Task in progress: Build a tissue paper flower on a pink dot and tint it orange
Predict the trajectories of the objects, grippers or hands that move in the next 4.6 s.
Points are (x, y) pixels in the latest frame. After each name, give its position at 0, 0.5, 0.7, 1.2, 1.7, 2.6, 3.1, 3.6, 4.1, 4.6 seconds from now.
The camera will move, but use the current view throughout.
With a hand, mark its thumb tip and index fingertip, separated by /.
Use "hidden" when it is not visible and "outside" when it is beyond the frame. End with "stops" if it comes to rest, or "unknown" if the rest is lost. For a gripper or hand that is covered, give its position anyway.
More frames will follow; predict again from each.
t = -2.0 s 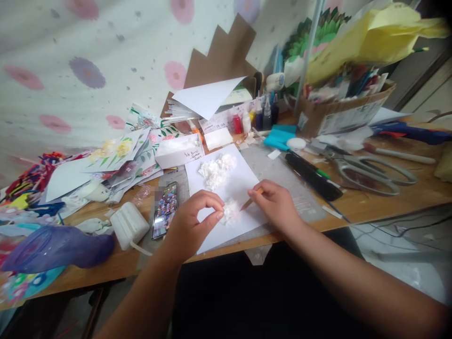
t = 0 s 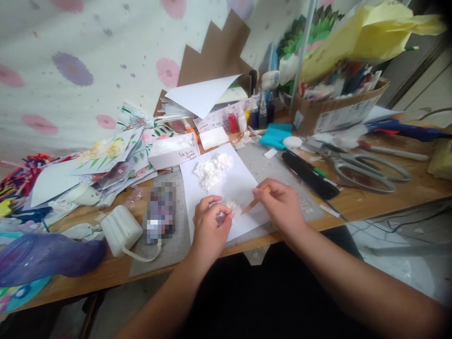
thin wooden stick tool: (256, 201) (244, 204) (242, 204) (247, 206) (247, 205) hidden hidden hidden (244, 205) (246, 206)
bunch of white tissue squares: hidden hidden hidden hidden hidden hidden hidden (151, 132) (256, 166) (257, 169)
left hand: (228, 213)/(231, 216) (226, 214)/(231, 214) (224, 215)/(229, 214) (225, 221)/(233, 211) (217, 225)/(229, 225) (170, 149)/(168, 146) unknown
right hand: (254, 189)/(257, 200) (240, 200)/(243, 209) (238, 201)/(242, 210) (244, 197)/(247, 209) (243, 196)/(245, 206) unknown

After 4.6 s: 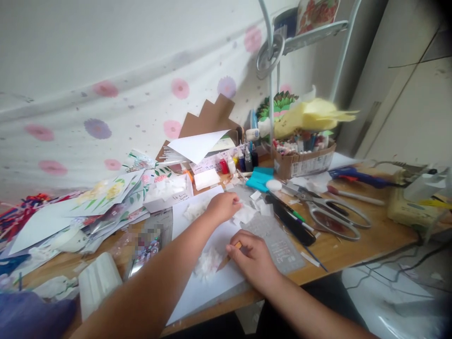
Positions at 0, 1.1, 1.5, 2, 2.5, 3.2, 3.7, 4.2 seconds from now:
thin wooden stick tool: (230, 256) (226, 258) (238, 255) (226, 255) (231, 252) (239, 251) (255, 215) (248, 211)
left hand: (241, 206)/(239, 204) (202, 263)/(205, 263) (209, 273)/(217, 275) (210, 275)/(216, 274) (211, 275)/(214, 274) (209, 277)/(217, 274) stops
right hand: (227, 244)/(232, 258) (224, 251)/(225, 262) (233, 243)/(238, 256) (223, 251)/(225, 259) (230, 243)/(233, 254) (238, 245)/(237, 254) (255, 211)/(258, 215) (244, 204)/(248, 209)

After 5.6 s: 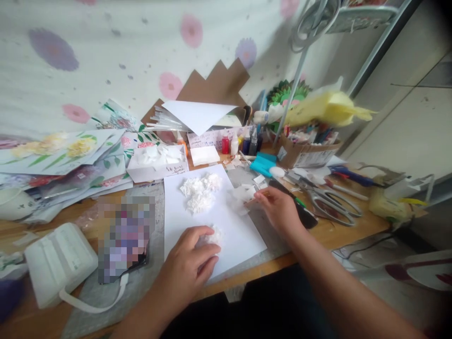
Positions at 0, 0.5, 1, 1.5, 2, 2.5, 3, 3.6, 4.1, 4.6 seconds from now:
thin wooden stick tool: (257, 198) (250, 200) (239, 230) (234, 234) (237, 242) (240, 242) (252, 238) (236, 239) (236, 245) (237, 237)
left hand: (212, 253)/(220, 251) (212, 251)/(220, 249) (211, 252)/(220, 250) (211, 252)/(221, 248) (212, 253)/(222, 250) (212, 253)/(222, 251) (203, 263)/(209, 239) (203, 281)/(209, 249) (204, 271)/(215, 249) (204, 266)/(216, 247)
right hand: (255, 192)/(255, 199) (248, 191)/(252, 199) (235, 224)/(238, 230) (232, 232)/(232, 238) (242, 241)/(246, 248) (241, 240)/(249, 251) (255, 238)/(260, 249) (239, 240)/(242, 248) (239, 246)/(239, 250) (240, 237)/(241, 242)

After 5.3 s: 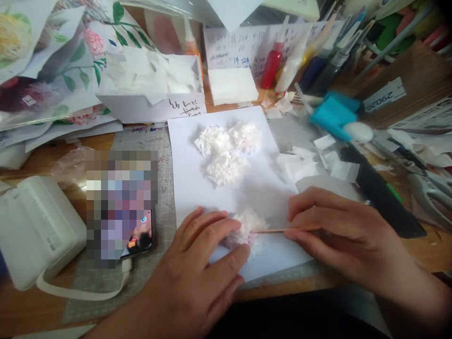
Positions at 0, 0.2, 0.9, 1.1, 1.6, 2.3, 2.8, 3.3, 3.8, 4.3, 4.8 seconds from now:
thin wooden stick tool: (282, 231) (284, 242) (287, 248) (287, 252) (309, 255) (371, 265) (363, 244) (280, 242) (289, 248) (429, 185) (324, 169)
left hand: (232, 268)/(250, 251) (231, 269)/(253, 249) (229, 265)/(246, 237) (229, 263)/(245, 235) (231, 245)/(244, 216) (303, 180)/(301, 186) (243, 235)/(242, 240) (233, 235)/(236, 239) (235, 238)/(241, 241) (238, 257)/(257, 246) (228, 267)/(251, 253)
right hand: (291, 236)/(296, 244) (295, 244)/(301, 255) (295, 254)/(300, 267) (292, 255)/(298, 266) (313, 261)/(326, 270) (353, 268)/(376, 284) (357, 244)/(367, 248) (279, 247)/(278, 251) (293, 244)/(289, 251) (435, 183)/(424, 183) (336, 148)/(325, 157)

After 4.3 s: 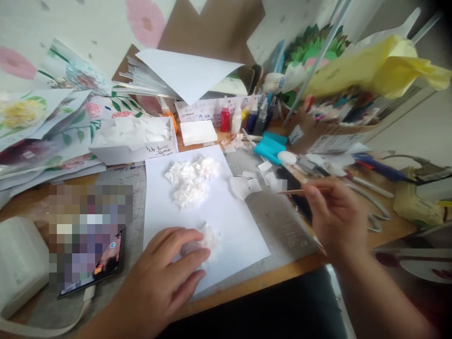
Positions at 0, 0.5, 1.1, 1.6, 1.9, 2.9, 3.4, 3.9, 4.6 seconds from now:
thin wooden stick tool: (304, 190) (256, 187) (244, 217) (244, 191) (243, 197) (205, 257) (202, 258) (252, 225) (250, 174)
left hand: (195, 269)/(210, 256) (185, 279)/(203, 261) (183, 282)/(201, 266) (184, 281)/(201, 264) (184, 282)/(202, 266) (185, 283)/(200, 269) (185, 285)/(202, 269) (183, 282)/(200, 259) (185, 279)/(201, 257)
right hand: (305, 189)/(302, 189) (256, 173)/(257, 179) (251, 203)/(249, 208) (247, 178)/(248, 183) (250, 183)/(251, 190) (211, 261)/(205, 261) (207, 260)/(201, 264) (270, 221)/(260, 225) (252, 163)/(251, 167)

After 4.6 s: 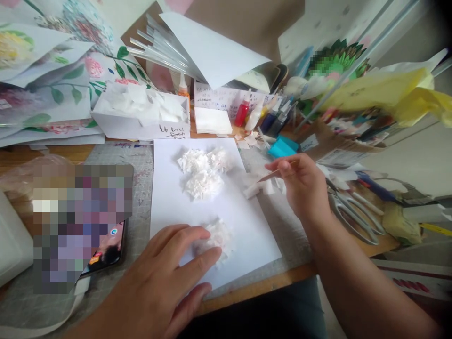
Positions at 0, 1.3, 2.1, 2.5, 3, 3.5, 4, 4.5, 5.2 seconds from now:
thin wooden stick tool: (274, 173) (241, 248) (231, 238) (220, 238) (224, 237) (218, 238) (268, 220) (256, 244) hidden
white tissue square: (251, 189) (212, 239) (213, 238) (209, 236) (211, 239) (209, 233) hidden hidden hidden
left hand: (199, 275)/(219, 253) (199, 279)/(221, 261) (199, 281)/(220, 263) (201, 281)/(220, 263) (200, 280)/(218, 264) (196, 280)/(219, 260) (191, 267)/(207, 248) (206, 294)/(215, 255) (209, 301)/(218, 258)
right hand: (281, 162)/(275, 166) (251, 260)/(246, 257) (240, 241)/(236, 244) (225, 238)/(225, 240) (228, 235)/(226, 240) (219, 237)/(222, 245) (277, 212)/(272, 217) (264, 236)/(257, 245) (219, 234)/(226, 245)

